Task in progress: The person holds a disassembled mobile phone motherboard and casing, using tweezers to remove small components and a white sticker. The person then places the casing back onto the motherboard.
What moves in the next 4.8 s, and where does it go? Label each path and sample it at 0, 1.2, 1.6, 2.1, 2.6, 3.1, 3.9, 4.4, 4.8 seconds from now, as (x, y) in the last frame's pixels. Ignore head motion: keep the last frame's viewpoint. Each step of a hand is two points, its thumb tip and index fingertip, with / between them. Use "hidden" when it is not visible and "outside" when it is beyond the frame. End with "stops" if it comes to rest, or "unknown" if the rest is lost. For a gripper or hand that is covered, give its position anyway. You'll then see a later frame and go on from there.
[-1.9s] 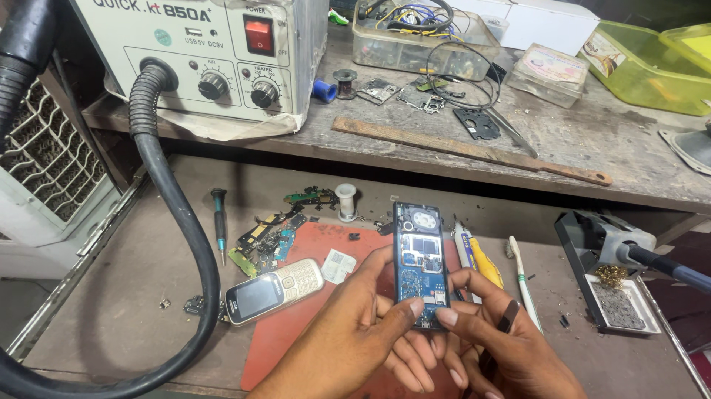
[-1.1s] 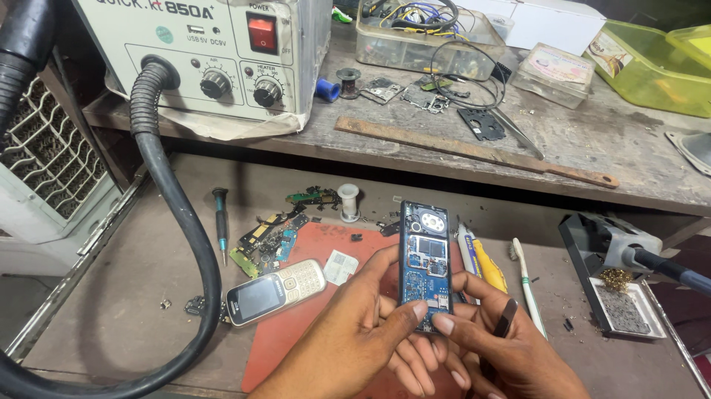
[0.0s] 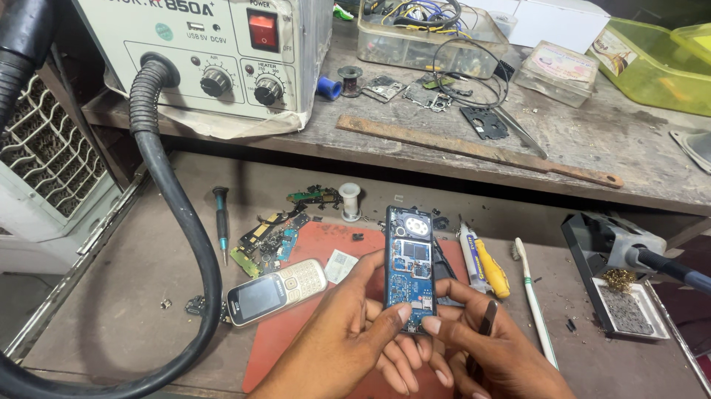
phone body with blue motherboard: (410, 269) (410, 265) (415, 258) (427, 263) (385, 231) (383, 232) (394, 238) (395, 238) (383, 228)
black metal tweezers: (483, 336) (496, 336) (508, 330) (513, 338) (503, 316) (478, 309) (468, 324) (473, 321) (485, 316)
left hand: (406, 317)/(402, 261) (406, 312)/(394, 250) (406, 312)/(405, 265) (364, 294)/(371, 268) (377, 270)/(370, 272) (376, 271)/(372, 274) (379, 272)/(384, 270) (380, 273)/(385, 271) (369, 262)/(375, 260)
right hand: (433, 317)/(431, 297) (438, 335)/(425, 315) (447, 320)/(446, 299) (513, 283)/(473, 291) (565, 266)/(479, 300) (456, 323)/(460, 292) (453, 331)/(454, 321) (460, 327)/(461, 321) (466, 326)/(476, 299)

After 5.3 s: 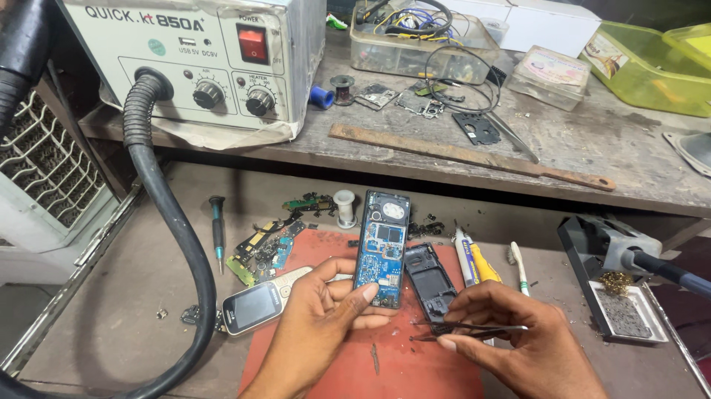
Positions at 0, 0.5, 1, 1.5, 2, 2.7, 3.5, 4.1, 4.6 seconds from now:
phone body with blue motherboard: (382, 249) (374, 253) (382, 267) (386, 267) (391, 265) (377, 279) (374, 275) (371, 276) (385, 282)
black phone casing frame: (433, 287) (433, 287) (440, 286) (440, 286) (463, 268) (434, 285) (412, 283) (407, 292) (412, 298)
black metal tweezers: (469, 330) (529, 282) (476, 308) (477, 306) (532, 299) (483, 301) (441, 292) stops
left hand: (372, 285)/(376, 278) (363, 293)/(365, 288) (372, 301)/(368, 298) (376, 302)/(374, 297) (377, 304)/(380, 270) (367, 316)/(374, 264) (370, 282)/(369, 258) (352, 267)/(369, 263) (366, 278)/(379, 258)
right hand: (448, 340)/(451, 304) (517, 278)/(502, 290) (428, 329)/(470, 269) (427, 320)/(460, 272) (473, 302)/(475, 274) (437, 297)/(430, 277) (412, 297)/(402, 285) (406, 292)/(403, 272) (416, 290)/(422, 271)

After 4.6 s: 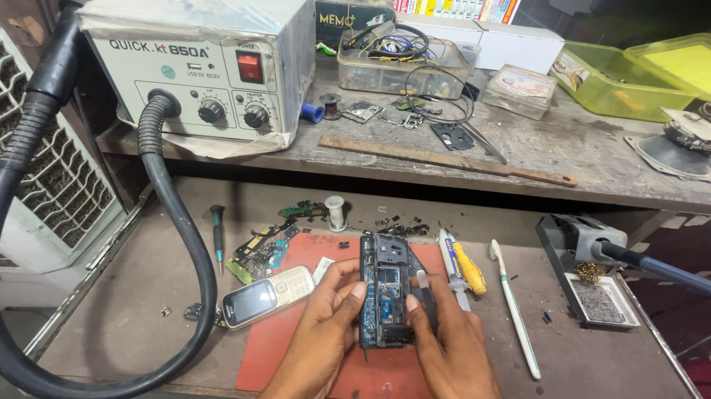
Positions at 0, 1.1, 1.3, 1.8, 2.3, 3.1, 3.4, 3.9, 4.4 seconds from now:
phone body with blue motherboard: (379, 292) (392, 294) (393, 291) (386, 294) (388, 295) (399, 309) stops
black phone casing frame: (392, 290) (394, 292) (394, 290) (388, 293) (389, 294) (400, 308) stops
black metal tweezers: (428, 301) (421, 304) (421, 302) (442, 297) (441, 296) (457, 276) (453, 277) (456, 280) (462, 282)
left hand: (360, 287)/(373, 269) (382, 289)/(384, 257) (386, 291)/(382, 253) (373, 287)/(381, 256) (387, 315)/(387, 262) (387, 309)/(399, 273) (396, 277)/(415, 279) (407, 272)/(421, 273) (396, 269)/(418, 279)
right hand: (409, 299)/(414, 280) (412, 308)/(421, 274) (412, 305)/(418, 274) (404, 296)/(412, 290) (403, 299)/(416, 295) (437, 270)/(426, 279) (429, 278)/(419, 279) (428, 282)/(425, 284) (439, 274)/(433, 284)

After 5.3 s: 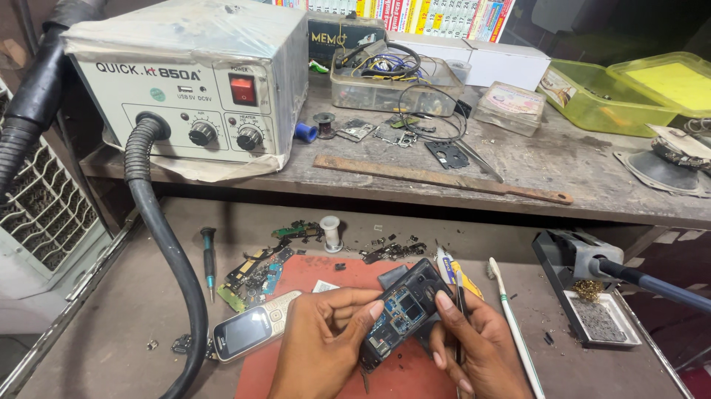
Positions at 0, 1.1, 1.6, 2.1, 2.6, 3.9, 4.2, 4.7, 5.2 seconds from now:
phone body with blue motherboard: (403, 314) (408, 311) (388, 304) (388, 313) (410, 316) (431, 320) (428, 316) stops
black phone casing frame: (405, 313) (411, 311) (393, 304) (391, 312) (412, 315) (432, 319) (429, 315) (434, 306) (434, 311)
black metal tweezers: (461, 316) (472, 316) (475, 319) (469, 342) (487, 331) (505, 311) (500, 309) (457, 342) (454, 350)
left hand: (381, 309)/(389, 302) (424, 363)/(416, 315) (392, 339)/(392, 309) (393, 352)/(394, 329) (418, 350)/(414, 337) (443, 385)/(401, 322) (438, 377)/(403, 336) (440, 364)/(412, 333) (440, 351)/(409, 327)
right hand: (445, 296)/(425, 300) (451, 291)/(440, 302) (419, 329)/(439, 289) (412, 340)/(428, 308) (479, 293)/(451, 277) (478, 291)/(461, 273) (476, 286)/(459, 270) (474, 280)/(459, 240) (474, 288)/(457, 247)

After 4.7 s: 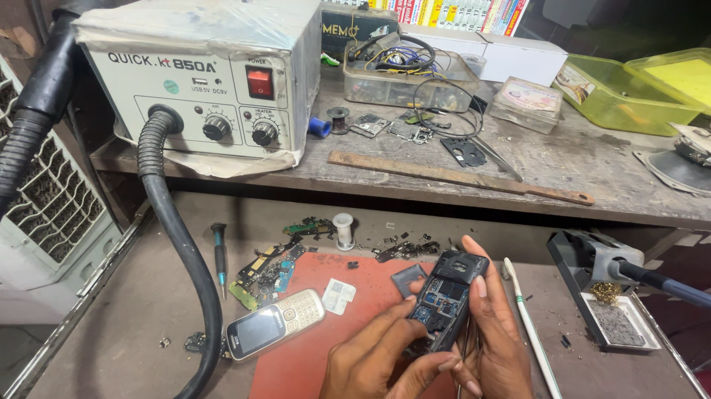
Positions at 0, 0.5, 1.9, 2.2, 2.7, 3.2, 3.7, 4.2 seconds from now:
phone body with blue motherboard: (442, 307) (442, 311) (408, 308) (400, 306) (381, 299) (372, 298) (365, 294) (365, 293)
black phone casing frame: (443, 305) (443, 309) (409, 307) (402, 305) (383, 299) (374, 298) (368, 294) (367, 293)
black metal tweezers: (467, 341) (463, 349) (497, 291) (509, 290) (511, 304) (505, 342) (489, 358) (474, 349)
left hand: (450, 363)/(421, 331) (449, 349)/(417, 325) (391, 310)/(393, 283) (387, 302)/(402, 281) (390, 310)/(386, 304) (378, 294)/(381, 291) (374, 287)/(380, 287) (372, 289)/(379, 289)
right hand: (485, 279)/(469, 238) (484, 287)/(467, 245) (532, 281)/(502, 284) (493, 301)/(511, 280) (497, 302)/(504, 284) (473, 306)/(461, 291) (460, 322)/(443, 309) (446, 325)/(438, 306)

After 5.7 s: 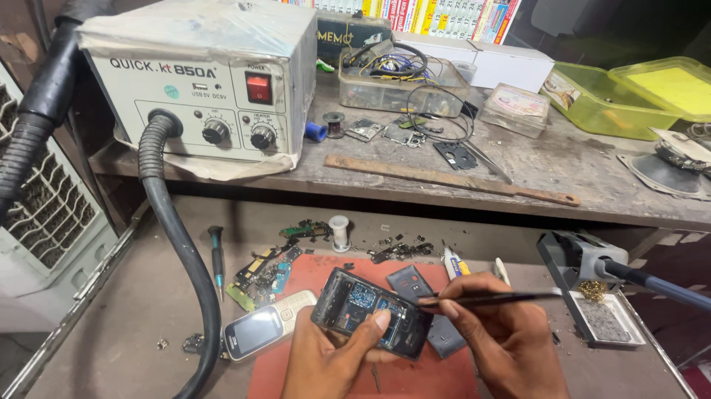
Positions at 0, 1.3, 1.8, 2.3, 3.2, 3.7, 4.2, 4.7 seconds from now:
phone body with blue motherboard: (372, 315) (376, 318) (379, 325) (377, 324) (369, 318) (352, 308) (344, 304) (353, 309)
black phone casing frame: (374, 315) (378, 318) (380, 325) (378, 324) (371, 318) (354, 308) (346, 304) (355, 309)
black metal tweezers: (491, 298) (461, 296) (446, 301) (433, 309) (502, 291) (501, 323) (496, 360) (482, 355)
left hand: (381, 319)/(378, 306) (401, 361)/(386, 294) (405, 366)/(394, 304) (406, 361)/(389, 304) (396, 363)/(376, 296) (381, 345)/(361, 279) (375, 337)/(352, 274) (381, 345)/(361, 278)
right hand: (451, 308)/(448, 295) (408, 319)/(432, 286) (402, 313)/(421, 276) (406, 313)/(418, 288) (499, 269)/(450, 261) (473, 326)/(458, 312) (466, 345)/(463, 334) (445, 348)/(437, 334)

